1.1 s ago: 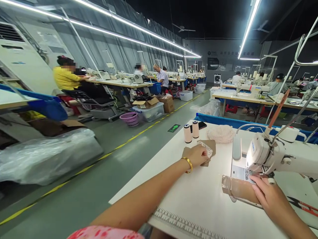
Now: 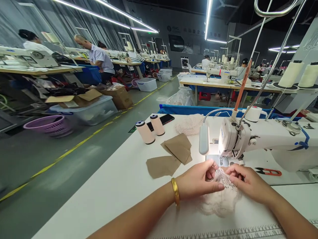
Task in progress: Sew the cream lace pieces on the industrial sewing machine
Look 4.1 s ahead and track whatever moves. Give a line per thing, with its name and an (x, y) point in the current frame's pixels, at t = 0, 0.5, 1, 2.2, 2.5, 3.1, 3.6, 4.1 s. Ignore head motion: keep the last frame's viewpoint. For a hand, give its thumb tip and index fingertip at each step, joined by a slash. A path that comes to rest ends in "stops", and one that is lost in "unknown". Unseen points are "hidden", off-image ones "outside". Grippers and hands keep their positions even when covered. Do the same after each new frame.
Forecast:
cream lace piece: (221, 194) (220, 200) (222, 202) (221, 202) (222, 202) (222, 208) (223, 197) (223, 193)
left hand: (223, 187)/(215, 176) (224, 179)/(217, 182) (222, 181)/(220, 186) (222, 181)/(219, 183) (224, 183)/(225, 179) (229, 185)/(225, 193) (219, 172)/(221, 176) (220, 175)/(218, 182)
right hand: (230, 177)/(226, 178) (224, 183)/(229, 183) (224, 180)/(227, 183) (228, 179)/(227, 183) (229, 180)/(229, 184) (230, 182)/(231, 185) (226, 170)/(224, 170) (228, 171)/(223, 176)

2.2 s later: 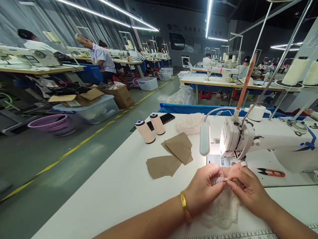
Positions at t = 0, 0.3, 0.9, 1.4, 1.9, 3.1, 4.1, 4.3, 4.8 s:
cream lace piece: (222, 204) (223, 204) (224, 211) (224, 198) (225, 195) (226, 186) (223, 167) stops
left hand: (223, 182)/(221, 184) (226, 184)/(226, 180) (231, 186)/(227, 195) (220, 173)/(222, 177) (221, 175)/(219, 183) (220, 173)/(221, 177) (217, 172)/(222, 168) (217, 170)/(221, 173) (223, 167)/(217, 176)
right hand: (230, 180)/(229, 185) (231, 181)/(231, 185) (232, 184)/(232, 187) (227, 170)/(225, 171) (229, 172)/(224, 176) (233, 167)/(224, 166) (233, 166)/(228, 167) stops

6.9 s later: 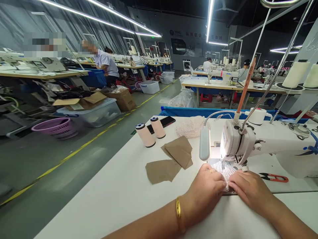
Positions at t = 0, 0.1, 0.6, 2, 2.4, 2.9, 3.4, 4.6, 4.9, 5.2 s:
cream lace piece: (226, 173) (226, 171) (225, 170) (222, 168) (222, 164) (222, 160) (219, 159) (227, 186) (226, 186) (225, 181)
left hand: (220, 184)/(224, 193) (221, 181)/(223, 190) (225, 168)/(221, 181) (220, 184)/(223, 189) (220, 176)/(221, 180) (219, 172)/(220, 177) (219, 175)/(215, 171) (220, 186)/(219, 186) (219, 186)/(220, 185) (218, 180)/(220, 180)
right hand: (232, 181)/(232, 188) (233, 179)/(231, 184) (231, 173)/(225, 170) (238, 182)/(226, 185) (238, 178)/(225, 178) (238, 177)/(224, 171) (236, 174)/(225, 168) (237, 183)/(228, 187) (238, 182)/(228, 186) (239, 180)/(229, 184)

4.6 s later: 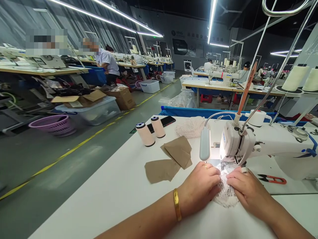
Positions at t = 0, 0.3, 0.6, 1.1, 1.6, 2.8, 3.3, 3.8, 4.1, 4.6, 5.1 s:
cream lace piece: (226, 187) (225, 187) (224, 182) (224, 176) (222, 170) (217, 160) (211, 175) (209, 202) (210, 205) (216, 199) (217, 199)
left hand: (219, 187)/(218, 187) (218, 187)/(219, 186) (217, 181)/(219, 181) (220, 190)/(221, 196) (218, 185)/(222, 191) (217, 177)/(216, 167) (204, 166)/(209, 171) (201, 181)/(202, 185) (216, 185)/(215, 184) (228, 187)/(223, 182) (224, 183)/(222, 191)
right hand: (236, 185)/(227, 188) (237, 183)/(227, 187) (238, 182)/(228, 185) (237, 186)/(224, 188) (235, 184)/(225, 187) (236, 178)/(223, 173) (228, 184)/(216, 181) (221, 199)/(217, 204) (225, 194)/(220, 199) (229, 183)/(227, 183) (226, 181)/(225, 185)

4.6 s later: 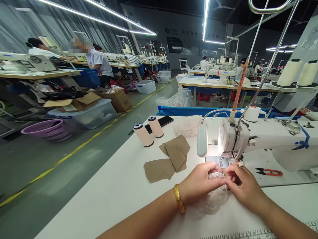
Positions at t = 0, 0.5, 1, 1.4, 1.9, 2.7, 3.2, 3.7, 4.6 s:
cream lace piece: (215, 194) (217, 193) (218, 194) (218, 188) (222, 183) (219, 177) (218, 177) (219, 168) (219, 168)
left hand: (226, 181)/(222, 177) (222, 178)/(221, 185) (225, 180)/(226, 181) (218, 174)/(216, 174) (220, 178)/(218, 185) (218, 172)/(220, 176) (218, 170)/(221, 171) (217, 176)/(215, 187) (217, 174)/(218, 179)
right hand: (227, 178)/(225, 178) (225, 176)/(223, 180) (226, 176)/(225, 181) (226, 171)/(227, 176) (227, 172)/(224, 178) (231, 171)/(223, 172) (231, 170)/(222, 168) (226, 177)/(223, 179) (227, 173)/(228, 181)

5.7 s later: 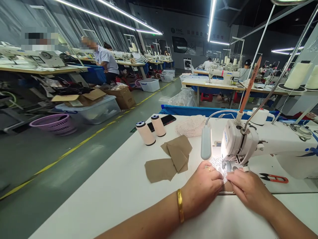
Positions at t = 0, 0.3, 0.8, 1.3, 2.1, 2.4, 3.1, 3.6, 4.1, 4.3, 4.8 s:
cream lace piece: (220, 167) (219, 166) (218, 163) (217, 158) (227, 184) (231, 185) (229, 178) (228, 178) (229, 178) (228, 175) (228, 170)
left hand: (220, 183)/(224, 189) (219, 182)/(224, 187) (218, 179)/(223, 184) (218, 169)/(218, 176) (216, 178)/(215, 182) (227, 192)/(225, 188) (222, 190)/(226, 185) (222, 188)/(226, 183) (221, 187)/(224, 188) (222, 187)/(223, 191) (220, 180)/(222, 183)
right hand: (235, 180)/(227, 183) (235, 178)/(227, 180) (235, 176)/(227, 176) (234, 174)/(225, 169) unknown

